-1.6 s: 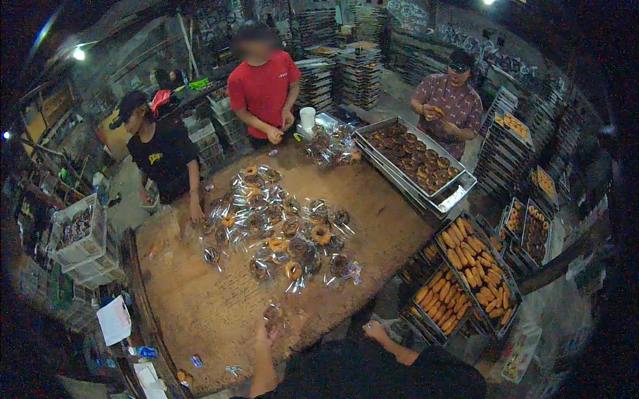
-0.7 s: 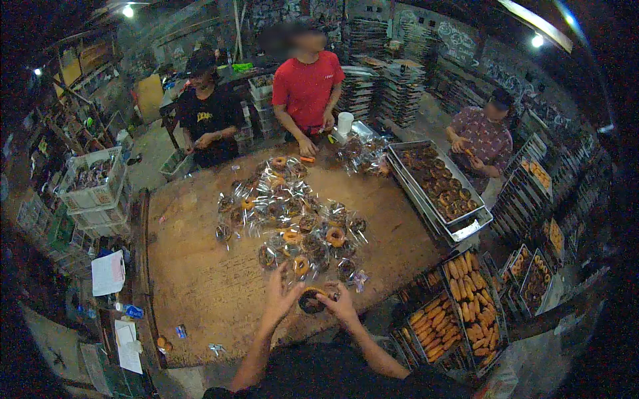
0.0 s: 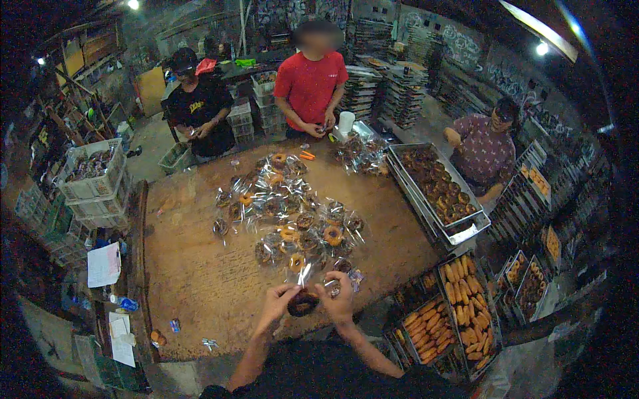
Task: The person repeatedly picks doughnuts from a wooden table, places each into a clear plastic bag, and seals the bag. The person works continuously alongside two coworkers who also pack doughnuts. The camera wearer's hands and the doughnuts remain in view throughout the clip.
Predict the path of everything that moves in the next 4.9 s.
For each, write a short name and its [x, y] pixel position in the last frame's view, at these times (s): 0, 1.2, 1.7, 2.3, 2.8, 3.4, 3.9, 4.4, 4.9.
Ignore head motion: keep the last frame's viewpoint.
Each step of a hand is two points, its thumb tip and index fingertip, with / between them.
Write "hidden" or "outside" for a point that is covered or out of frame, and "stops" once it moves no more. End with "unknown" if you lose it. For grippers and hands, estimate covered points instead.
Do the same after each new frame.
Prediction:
bagged chocolate doughnut: [303, 303] [305, 305] [301, 304] [309, 315] [298, 314] [256, 326] [280, 315] [294, 311] [295, 311]
small orange and metal stapler: [334, 290] [321, 298] [323, 298] [324, 302] [312, 305] [349, 299] [366, 296] [355, 309] [343, 298]
small purple paper label: hidden hidden hidden hidden hidden [356, 287] [361, 294] [354, 298] [326, 278]
left hand: [299, 290]/[304, 289] [307, 297]/[302, 286] [302, 304]/[305, 296] [305, 306]/[303, 299] [290, 307]/[289, 303] [246, 315]/[242, 315] [269, 308]/[267, 305] [286, 304]/[286, 301] [292, 299]/[293, 290]
right hand: [318, 284]/[326, 275] [307, 300]/[309, 291] [308, 298]/[309, 296] [312, 299]/[312, 299] [300, 306]/[303, 302] [354, 290]/[362, 289] [362, 292]/[367, 291] [357, 292]/[361, 290] [329, 277]/[328, 273]

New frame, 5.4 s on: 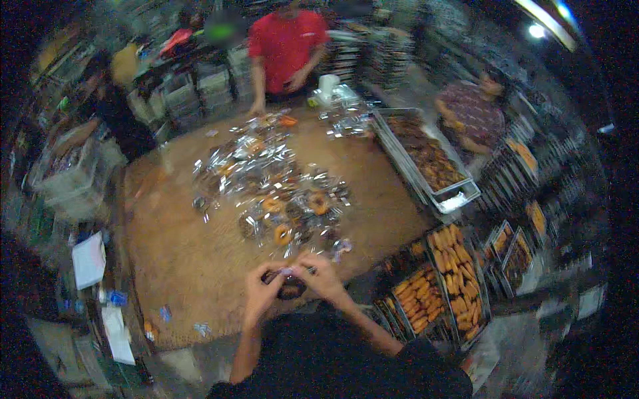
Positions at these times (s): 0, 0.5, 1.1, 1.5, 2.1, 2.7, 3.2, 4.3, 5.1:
bagged chocolate doughnut: [290, 287] [274, 288] [271, 280] [300, 280] [307, 274] [263, 268] [130, 216] stops
small orange and metal stapler: [310, 269] [307, 273] [307, 268] [327, 268] [334, 263] [348, 263] [344, 287] [363, 329] [360, 282]
small purple paper label: [288, 271] [283, 275] [282, 268] [308, 271] [272, 264] [245, 258] hidden hidden hidden
left hand: [283, 277]/[284, 268] [282, 276]/[282, 271] [285, 270]/[283, 267] [311, 276]/[307, 269] [316, 279]/[312, 272] [238, 264]/[241, 261] [228, 280]/[233, 283] [295, 268]/[295, 266] [288, 237]/[286, 235]
right hand: [293, 271]/[294, 269] [291, 275]/[293, 270] [300, 260]/[301, 255] [330, 248]/[322, 265] [338, 239]/[330, 256] [350, 245]/[347, 258] [342, 279]/[342, 281] [357, 329]/[357, 328] [353, 283]/[356, 278]

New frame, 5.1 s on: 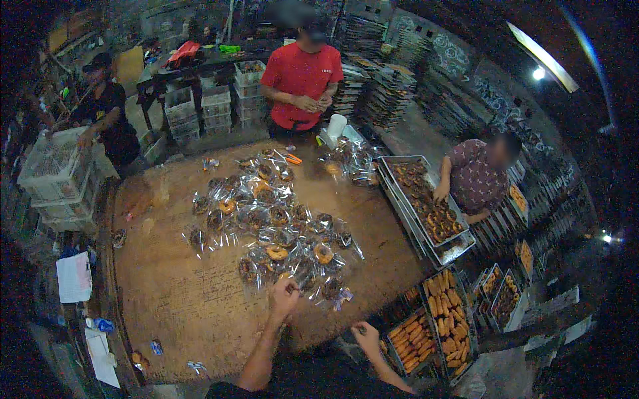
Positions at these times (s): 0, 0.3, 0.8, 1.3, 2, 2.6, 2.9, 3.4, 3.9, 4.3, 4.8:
bagged chocolate doughnut: [293, 286] [312, 329] [313, 315] [310, 320] [306, 318] [312, 324] [314, 321] [309, 335] [302, 353] [299, 344] [307, 330]
small orange and metal stapler: [360, 330] [352, 319] [333, 294] [326, 297] [316, 302] [322, 305] [330, 312] hidden hidden hidden [342, 308]
left hand: [294, 289]/[292, 286] [314, 312]/[313, 302] [316, 306]/[316, 297] [311, 301]/[312, 296] [308, 305]/[305, 305] [317, 314]/[312, 303] [315, 319]/[313, 312] [302, 331]/[300, 329] [286, 349]/[286, 346] [288, 342]/[286, 338] [299, 328]/[296, 323]
right hand: [353, 331]/[357, 326] [312, 319]/[315, 309] [319, 292]/[321, 291] [308, 310]/[314, 299] [304, 307]/[305, 297] [313, 306]/[314, 299] [319, 314]/[316, 309] [316, 319]/[313, 318] [336, 299]/[340, 297] [332, 300]/[335, 298] [336, 293]/[337, 291]

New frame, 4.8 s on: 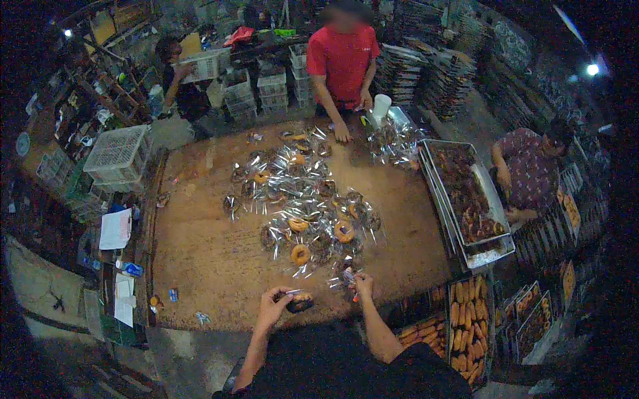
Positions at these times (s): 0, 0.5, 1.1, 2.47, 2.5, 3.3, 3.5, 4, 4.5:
bagged chocolate doughnut: [300, 302] [313, 292] [314, 297] [326, 295] [327, 295] [313, 288] [313, 290] [202, 216] [169, 208]
small orange and metal stapler: [356, 293] [333, 291] [323, 289] [348, 274] [348, 274] [333, 278] [336, 278] [357, 286] [349, 291]
small purple paper label: [349, 275] [302, 277] [298, 289] [322, 287] [323, 286] [313, 273] [314, 275] [181, 231] hidden
left hand: [292, 297]/[292, 292] [294, 289]/[291, 276] [294, 291]/[293, 287] [324, 292]/[322, 284] [322, 291]/[322, 284] [311, 297]/[305, 280] [310, 301]/[305, 282] [204, 260]/[190, 254] [288, 286]/[290, 284]
right hand: [354, 276]/[355, 274] [315, 275]/[312, 270] [302, 289]/[303, 285] [345, 257]/[334, 272] [345, 258]/[334, 272] [319, 275]/[319, 274] [322, 274]/[321, 272] [346, 281]/[345, 281] [339, 289]/[338, 290]

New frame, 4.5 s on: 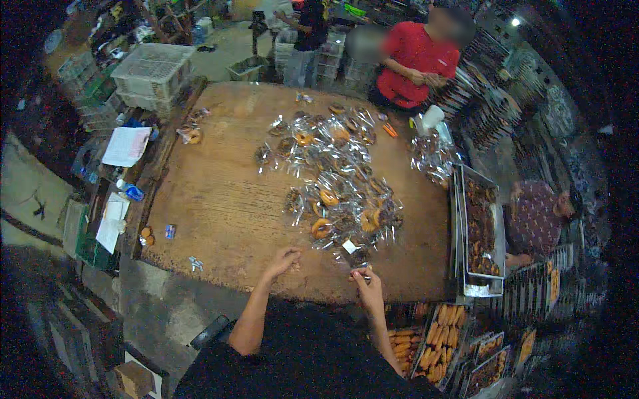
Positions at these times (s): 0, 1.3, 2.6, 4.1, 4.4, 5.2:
bagged chocolate doughnut with golden underside: [321, 228] [310, 236] [356, 289] [332, 272] [344, 246] [347, 255]
small orange and metal stapler: [364, 277] [373, 319] [361, 273] hidden [373, 243] [345, 247]
left hand: [298, 254]/[300, 253] [308, 234]/[303, 234] [332, 254]/[336, 255] [325, 254]/[325, 255] [311, 226]/[315, 231] [331, 231]/[334, 232]
right hand: [356, 273]/[353, 274] [363, 312]/[365, 310] [351, 266]/[354, 264] [420, 94]/[426, 89] [359, 227]/[361, 225] [333, 244]/[337, 235]

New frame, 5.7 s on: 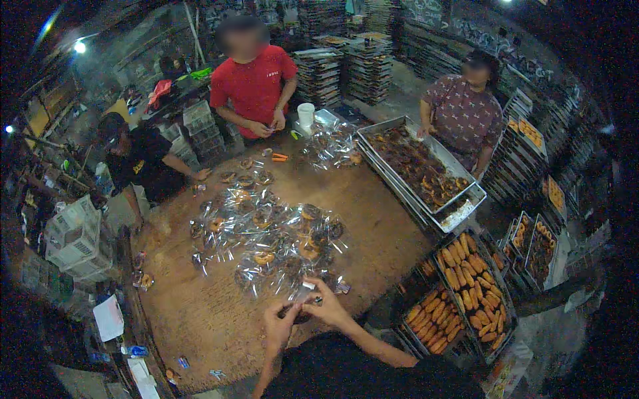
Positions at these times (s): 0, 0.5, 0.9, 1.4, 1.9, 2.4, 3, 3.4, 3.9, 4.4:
bagged chocolate doughnut with golden underside: [298, 312] [306, 314] [327, 325] [317, 323] [290, 334] [291, 328] [304, 322] [318, 323] [326, 318] [332, 311]
small orange and metal stapler: [315, 298] [323, 307] [338, 306] [328, 301] [320, 296] [313, 291] [314, 308] [329, 302] [347, 289] [345, 292]
small purple paper label: [309, 284] [309, 284] [309, 284] [309, 284] [317, 286] [303, 297] [299, 310] [310, 308] [321, 303] [338, 298]
left hand: [299, 304]/[296, 301] [306, 311]/[304, 305] [324, 320]/[319, 312] [308, 316]/[307, 315] [281, 327]/[281, 328] [285, 317]/[282, 314] [294, 313]/[293, 312] [309, 314]/[306, 312] [319, 309]/[316, 307] [334, 304]/[331, 299]
right hand: [302, 302]/[302, 291] [311, 308]/[311, 304] [324, 308]/[324, 305] [328, 300]/[328, 299] [322, 285]/[325, 281] [306, 295]/[305, 291] [300, 311]/[299, 305] [313, 311]/[312, 303] [331, 284]/[332, 279] [344, 263]/[343, 281]

